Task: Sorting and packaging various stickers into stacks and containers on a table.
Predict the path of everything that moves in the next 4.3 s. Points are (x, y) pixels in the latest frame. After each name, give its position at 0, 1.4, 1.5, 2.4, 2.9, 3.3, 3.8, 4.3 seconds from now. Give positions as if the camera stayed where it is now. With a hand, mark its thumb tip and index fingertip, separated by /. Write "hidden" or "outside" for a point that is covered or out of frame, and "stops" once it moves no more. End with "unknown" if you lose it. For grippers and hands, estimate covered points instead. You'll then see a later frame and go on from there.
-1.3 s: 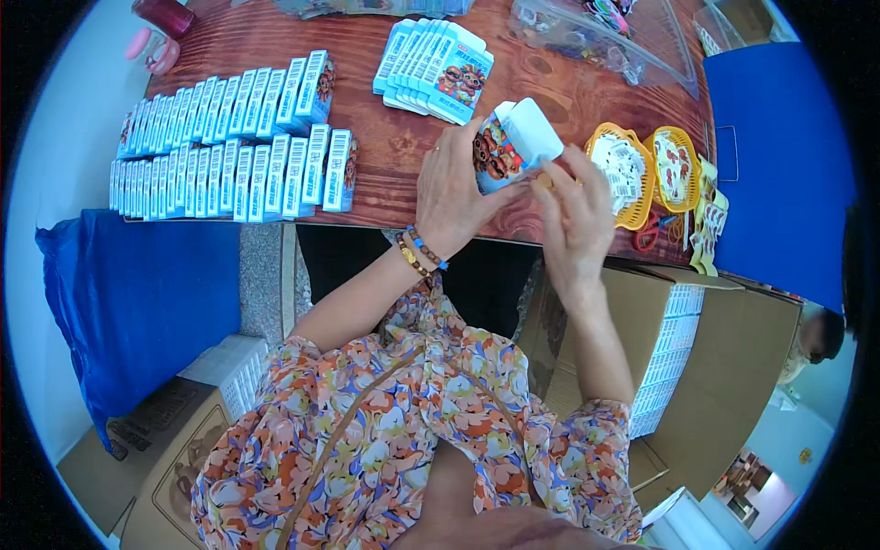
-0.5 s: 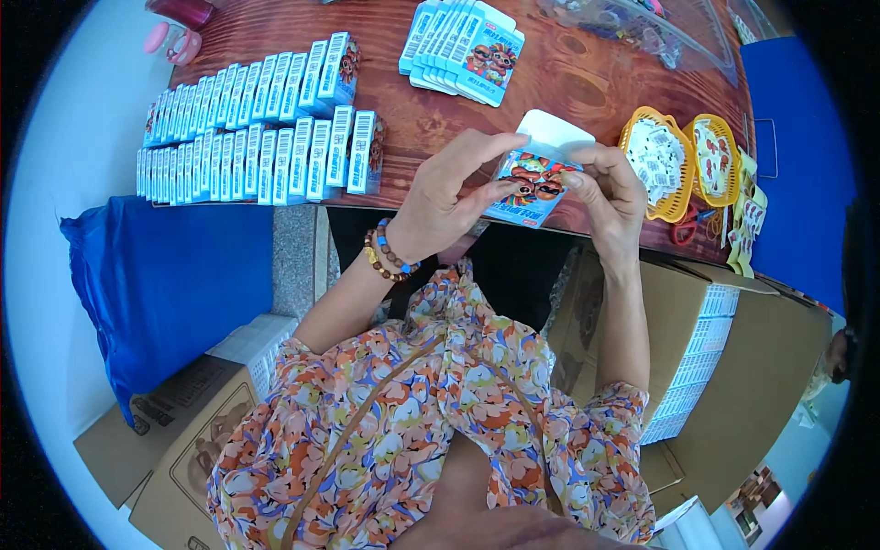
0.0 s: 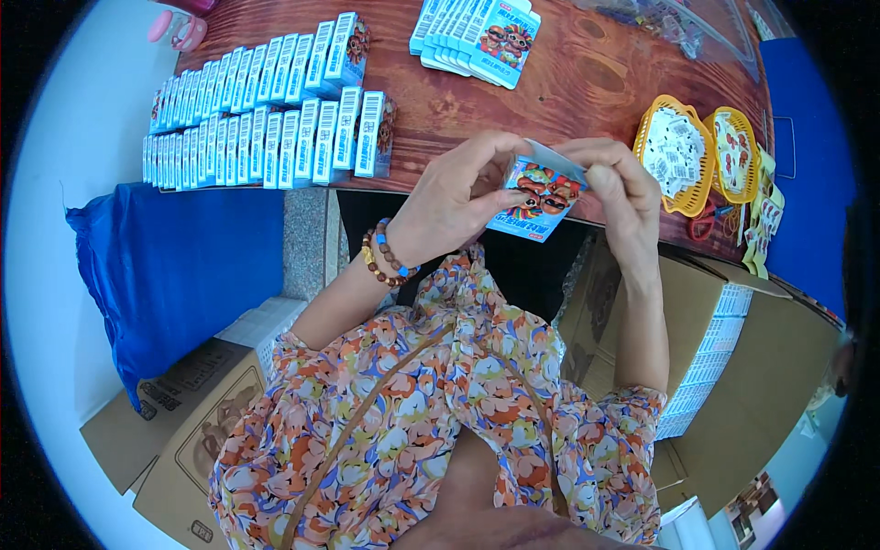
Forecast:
blue cartoon carton: (538, 195) (521, 205) (523, 204) (381, 21) (373, 61) (366, 48) stops
blue cartoon carton: (503, 41) (503, 41) (503, 41) (503, 41) (552, 43) (561, 65) (528, 156) (526, 122)
left hand: (526, 200)/(527, 151) (507, 201)/(516, 156) (510, 197)/(518, 156) (377, 14)/outside (375, 37)/(376, 5) (486, 86)/(457, 34) (507, 142)/(514, 91) (519, 174)/(497, 98)
right hand: (576, 177)/(569, 164) (552, 201)/(548, 165) (550, 204)/(550, 165) (427, 85)/(409, 28) (496, 99)/(512, 30) (557, 112)/(554, 80) (566, 135)/(556, 116) (586, 128)/(595, 101)

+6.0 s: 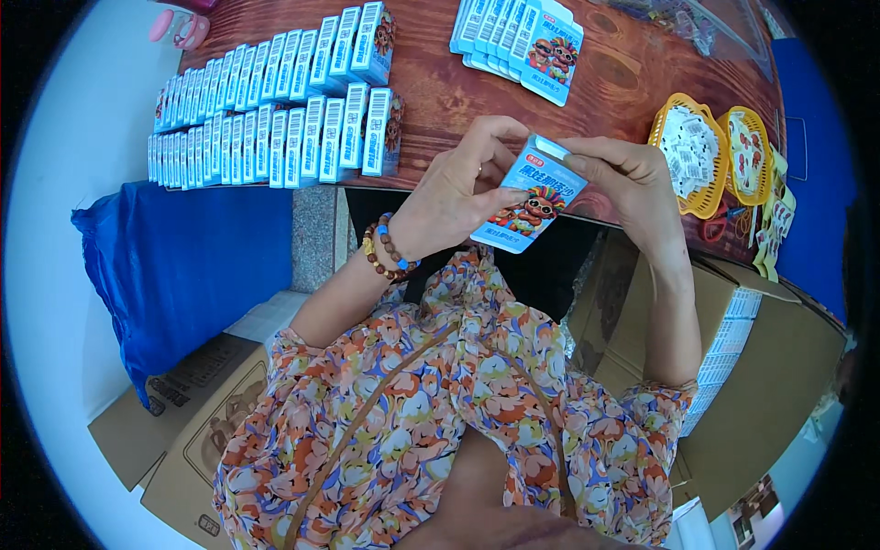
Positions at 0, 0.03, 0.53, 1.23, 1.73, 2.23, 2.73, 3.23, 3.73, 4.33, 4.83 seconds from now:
blue cartoon carton: (531, 197) (530, 197) (529, 202) (546, 187) (536, 136) (535, 146) (527, 133) (533, 94) (527, 104) (556, 122) (568, 135)
pale teal sticker packet: hidden hidden hidden hidden hidden outside outside (595, 25) (639, 50) (567, 117) hidden
pale teal sticker packet: hidden hidden hidden hidden hidden hidden outside (593, 36) (622, 69) stops
left hand: (524, 197)/(520, 132) (524, 198)/(519, 131) (528, 196)/(541, 131) (531, 172)/(536, 124) (542, 166)/(505, 82) (538, 184)/(510, 97) (537, 171)/(503, 89) (542, 132)/(496, 62) (525, 146)/(489, 74) (539, 163)/(523, 79) (566, 175)/(546, 94)
right hand: (572, 164)/(558, 145) (571, 164)/(558, 145) (569, 188)/(556, 147) (578, 159)/(567, 132) (566, 70)/(560, 71) outside outside (627, 8)/outside (660, 47)/(664, 54) (621, 94)/(608, 72) (670, 153)/(680, 152)

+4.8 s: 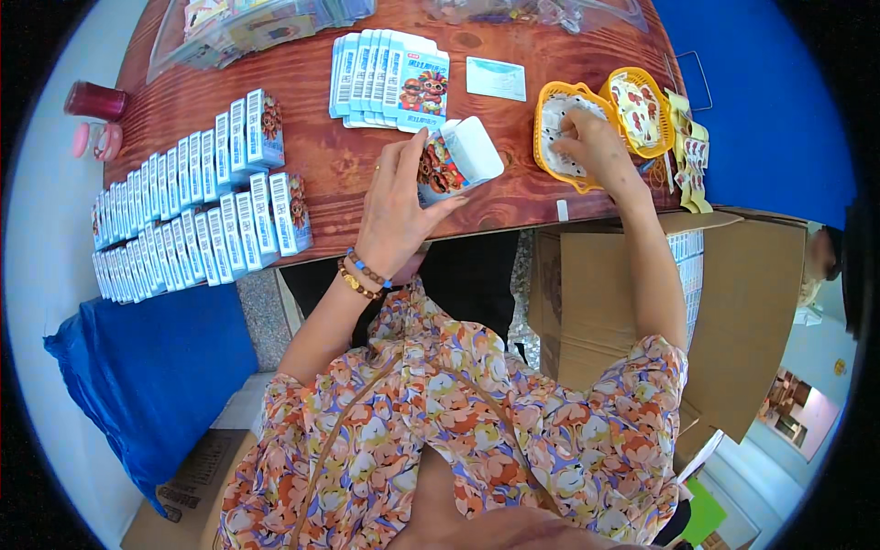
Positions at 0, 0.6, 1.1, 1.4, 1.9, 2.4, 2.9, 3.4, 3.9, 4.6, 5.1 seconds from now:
blue cartoon carton: (455, 159) (482, 160) (498, 165) (513, 161) (509, 158) (501, 153) (506, 131) (491, 117) (504, 163) (502, 166) (504, 175)
small white packet: hidden (589, 144) (589, 147) (570, 134) hidden hidden hidden hidden hidden hidden hidden
small red and white sticker: hidden hidden hidden hidden hidden (634, 119) (563, 99) hidden hidden hidden hidden
left hand: (462, 198)/(423, 130) (481, 201)/(452, 124) (489, 206)/(470, 129) (497, 197)/(484, 126) (500, 196)/(479, 124) (499, 193)/(471, 121) (494, 173)/(476, 100) (491, 158)/(455, 82) (507, 202)/(477, 113) (505, 203)/(477, 119) (505, 211)/(480, 127)
right hand: (562, 138)/(572, 133) (591, 139)/(588, 139) (593, 132)/(586, 133) (584, 133)/(574, 124) (628, 99)/(626, 90) (630, 118)/(646, 115) (573, 103)/(564, 95) (533, 76)/(517, 68) outside outside (554, 7)/(547, 17)

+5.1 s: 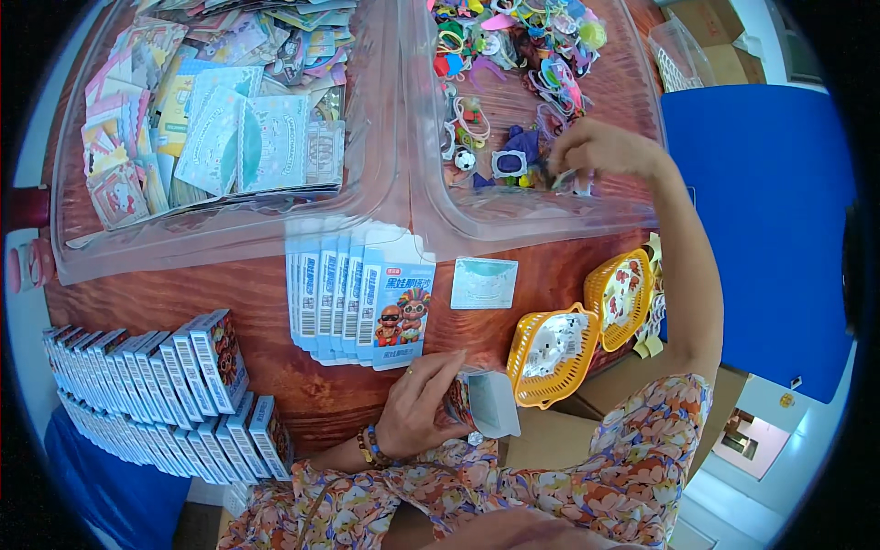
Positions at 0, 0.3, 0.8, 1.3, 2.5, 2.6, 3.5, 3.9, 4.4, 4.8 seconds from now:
blue cartoon carton: (478, 401) (478, 396) (477, 394) (477, 394) (474, 371) (473, 373) (472, 371) (459, 367) (450, 393) (453, 388)
hair tie with yellow charm: hidden hidden (524, 149) (524, 149) hidden hidden (588, 131) (484, 381) hidden hidden
left hand: (473, 423)/(462, 352) (471, 419)/(462, 347) (471, 419)/(459, 346) (471, 420)/(458, 345) (479, 404)/(456, 332) (478, 404)/(454, 332) (479, 405)/(451, 335) (455, 385)/(430, 346) (457, 421)/(429, 369) (449, 408)/(424, 373)
right hand: (574, 156)/(560, 165) (585, 115)/(566, 114) (571, 110)/(554, 112) (529, 154)/(536, 137) (561, 144)/(562, 146) (550, 145)/(554, 146) (611, 144)/(607, 156) (507, 386)/(508, 379) (482, 424)/(464, 414) (497, 414)/(483, 400)

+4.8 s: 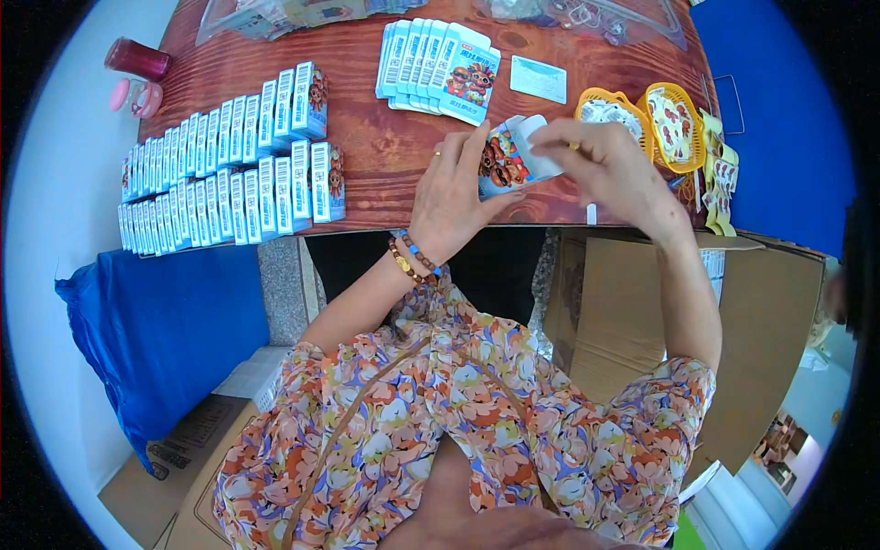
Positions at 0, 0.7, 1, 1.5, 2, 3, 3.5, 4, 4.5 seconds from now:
blue cartoon carton: (514, 155) (488, 140) (485, 180) (473, 209) (465, 220) (455, 210) (369, 171) (335, 164) (343, 186)
blue cartoon carton: (467, 80) (467, 80) (467, 80) (467, 80) (467, 80) (467, 80) (467, 80) (474, 77) (468, 178)
left hand: (513, 197)/(486, 124) (499, 181)/(452, 109) (469, 191)/(456, 134) (467, 217)/(457, 169) (463, 226)/(442, 167) (451, 210)/(447, 167) (369, 179)/(368, 138) (377, 175)/(356, 125) (443, 182)/(447, 138)
right hand: (554, 146)/(538, 134) (490, 177)/(513, 144) (512, 176)/(511, 143) (504, 186)/(497, 170) (498, 191)/(482, 179) (485, 209)/(479, 170) (477, 167)/(480, 124) (486, 123)/(482, 100) (534, 172)/(536, 148)

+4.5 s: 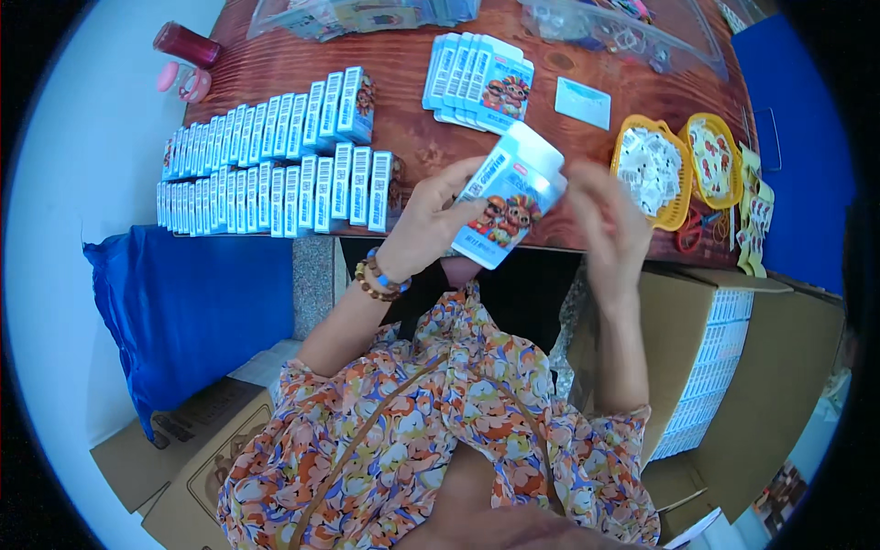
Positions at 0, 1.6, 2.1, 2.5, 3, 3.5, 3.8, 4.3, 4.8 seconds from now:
blue cartoon carton: (506, 197) (520, 225) (510, 239) (505, 237) (507, 237) (543, 185) (514, 193) (366, 140) (347, 98)
left hand: (481, 198)/(489, 155) (489, 228)/(491, 177) (505, 242)/(504, 184) (504, 241)/(497, 177) (508, 235)/(513, 181) (488, 182)/(471, 138) (518, 233)/(479, 135) (438, 195)/(382, 114) (407, 146)/(344, 92)
right hand: (571, 196)/(575, 172) (531, 208)/(534, 173) (546, 199)/(533, 187) (544, 204)/(530, 189) (547, 223)/(537, 190) (570, 174)/(557, 154) (518, 189)/(498, 187) outside outside

